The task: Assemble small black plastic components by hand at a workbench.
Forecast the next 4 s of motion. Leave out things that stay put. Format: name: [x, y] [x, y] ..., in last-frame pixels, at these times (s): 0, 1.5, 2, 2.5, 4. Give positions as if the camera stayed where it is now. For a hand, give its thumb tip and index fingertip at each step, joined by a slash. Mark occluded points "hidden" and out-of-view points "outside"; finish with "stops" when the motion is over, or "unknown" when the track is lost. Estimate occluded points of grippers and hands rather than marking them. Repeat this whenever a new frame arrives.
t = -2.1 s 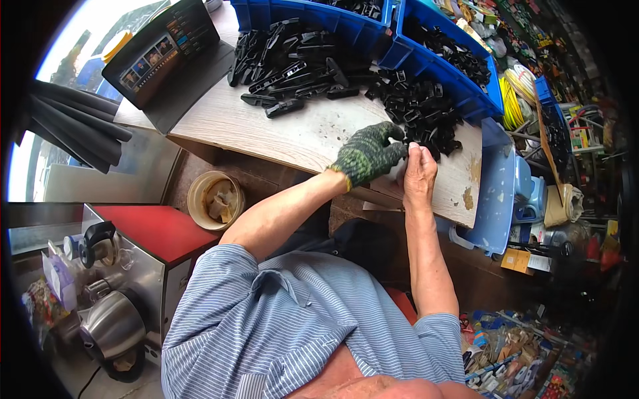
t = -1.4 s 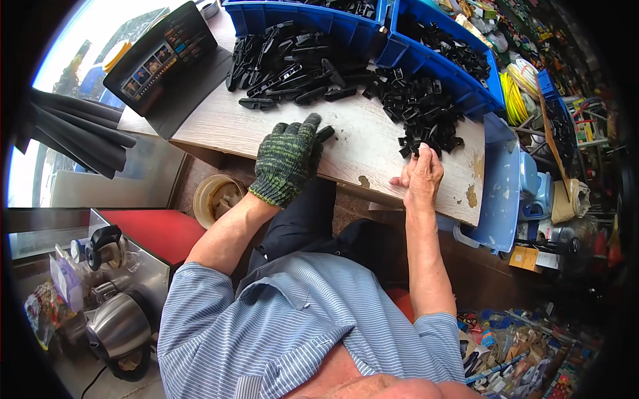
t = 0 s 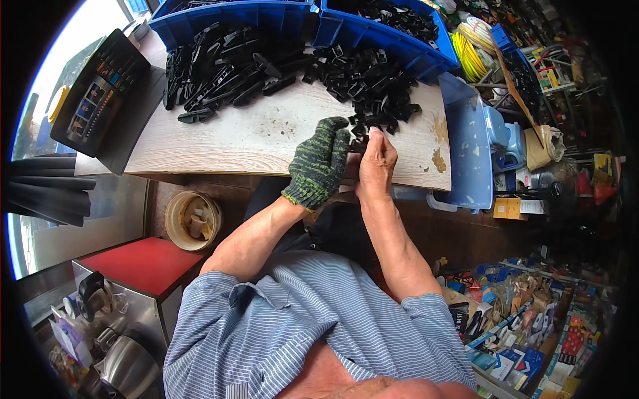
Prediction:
left hand: [343, 135]/[343, 122] [357, 142]/[358, 131] [353, 132]/[353, 124] [351, 130]/[346, 117] [362, 140]/[355, 118]
right hand: [373, 128]/[363, 139] [371, 130]/[363, 142] [378, 130]/[370, 144] [466, 142]/[461, 147] [373, 125]/[372, 134]

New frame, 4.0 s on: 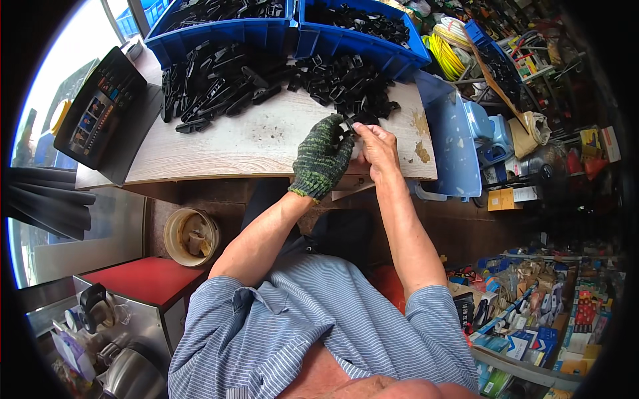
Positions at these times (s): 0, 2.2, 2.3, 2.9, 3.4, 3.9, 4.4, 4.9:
long black plastic lever: [194, 126] [210, 127] [212, 129] [212, 137] [335, 147] [341, 146] [346, 145] [433, 131]
left hand: [345, 139]/[337, 120] [215, 132]/[210, 121] [214, 133]/[211, 122] [218, 138]/[211, 135] [328, 146]/[327, 140] [331, 138]/[332, 135] [336, 143]/[336, 132] [324, 126]/[326, 118]
right hand: [354, 124]/[354, 133] [363, 123]/[358, 149] [363, 123]/[359, 148] [362, 125]/[357, 149] [359, 131]/[346, 135] [359, 133]/[348, 141] [358, 133]/[350, 147] [457, 136]/[444, 140]

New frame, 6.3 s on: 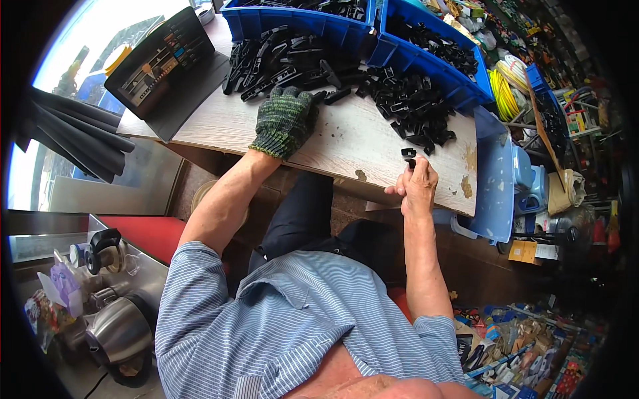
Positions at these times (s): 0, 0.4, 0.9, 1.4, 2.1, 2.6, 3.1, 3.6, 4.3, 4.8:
long black plastic lever: [316, 98] [326, 115] [340, 138] [403, 170] [403, 173] [411, 173] hidden hidden hidden [407, 170]
left hand: [313, 107]/[307, 99] [322, 120]/[320, 110] [341, 137]/[333, 134] [395, 167]/[395, 162] [393, 159]/[393, 154] [406, 166]/[406, 158] [406, 177]/[406, 160] [415, 173]/[415, 154] [412, 174]/[409, 152] [404, 178]/[405, 165]
right hand: [419, 154]/[407, 164] [419, 153]/[406, 165] [422, 154]/[408, 164] [426, 158]/[409, 160] [419, 161]/[410, 176] [422, 166]/[413, 179] [420, 164]/[413, 179] [422, 165]/[412, 174] [421, 168]/[413, 180] [425, 164]/[409, 174]

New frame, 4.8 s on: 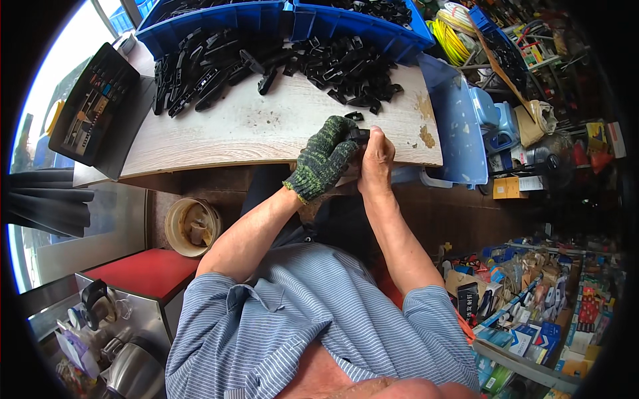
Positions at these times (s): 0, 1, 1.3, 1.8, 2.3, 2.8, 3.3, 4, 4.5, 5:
long black plastic lever: [268, 81] [268, 81] [268, 81] [268, 81] [269, 84] [271, 87] [281, 91] [272, 107] [344, 135] [364, 144]
small black plastic clip: [354, 117] [360, 111] [361, 117] [364, 127] [369, 132] [368, 132] [370, 131] [372, 132] [374, 132] [370, 139]
left hand: [355, 144]/[353, 131] [354, 121]/[358, 111] [355, 119]/[355, 114] [364, 142]/[366, 118] [285, 89]/[286, 67] [264, 101]/[276, 80] [270, 105]/[284, 91] [274, 109]/[267, 104] [339, 137]/[338, 129] [359, 137]/[357, 128]
right hand: [375, 124]/[361, 139] [450, 120]/[436, 125] [391, 116]/[383, 123] [369, 120]/[364, 134] [377, 121]/[367, 136] [377, 122]/[368, 137] [378, 121]/[370, 138] [382, 123]/[370, 136] [384, 124]/[369, 133] [380, 132]/[370, 149]

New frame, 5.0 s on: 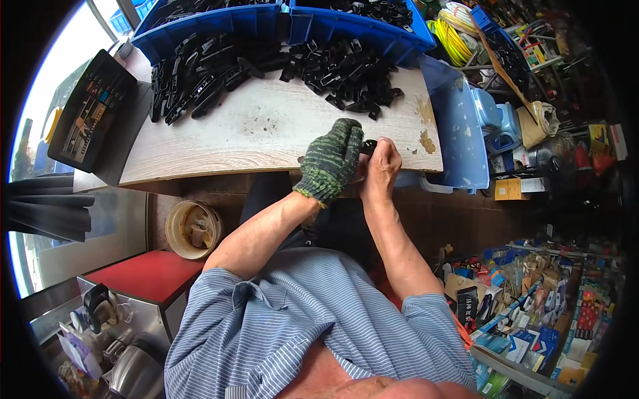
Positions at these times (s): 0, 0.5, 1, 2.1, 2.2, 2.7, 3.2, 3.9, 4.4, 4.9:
long black plastic lever: [364, 151] [373, 148] [449, 140] hidden hidden hidden hidden hidden hidden hidden
long black plastic lever: hidden hidden hidden [185, 106] [185, 106] [185, 106] [185, 106] [193, 111] [200, 119] [207, 128]
small black plastic clip: hidden hidden hidden [358, 116] [358, 116] [357, 117] [355, 118] [364, 128] stops
left hand: [359, 144]/[357, 134] [364, 143]/[366, 125] [329, 110]/[331, 103] [358, 123]/[351, 113] [353, 115]/[349, 114] [356, 112]/[354, 114] [345, 113]/[341, 111] [193, 119]/[188, 106] [194, 119]/[187, 112] [214, 126]/[210, 121]
right hand: [381, 139]/[371, 155] [385, 136]/[377, 150] [460, 130]/[451, 131] [363, 113]/[361, 118] [363, 113]/[361, 115] [367, 113]/[360, 116] [360, 117]/[354, 121] [371, 114]/[363, 132] [374, 117]/[367, 135] [372, 116]/[361, 132]

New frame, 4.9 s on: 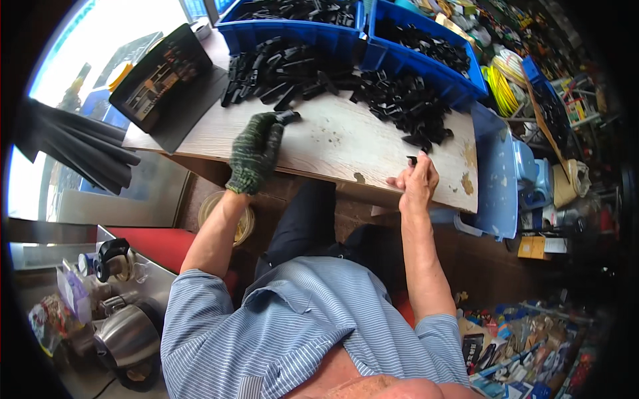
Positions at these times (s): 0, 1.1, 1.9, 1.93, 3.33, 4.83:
long black plastic lever: [289, 118] [289, 118] [309, 107] [312, 107] [338, 133] [403, 170]
left hand: [282, 127]/[279, 122] [420, 172]/[413, 155] [312, 116]/[309, 102] [318, 116]/[315, 100] [418, 168]/[414, 159] [394, 161]/[395, 158]
right hand: [422, 150]/[410, 164] [422, 161]/[415, 170] [469, 158]/[463, 166] [459, 153]/[454, 162] [427, 150]/[425, 167] [424, 158]/[411, 171]

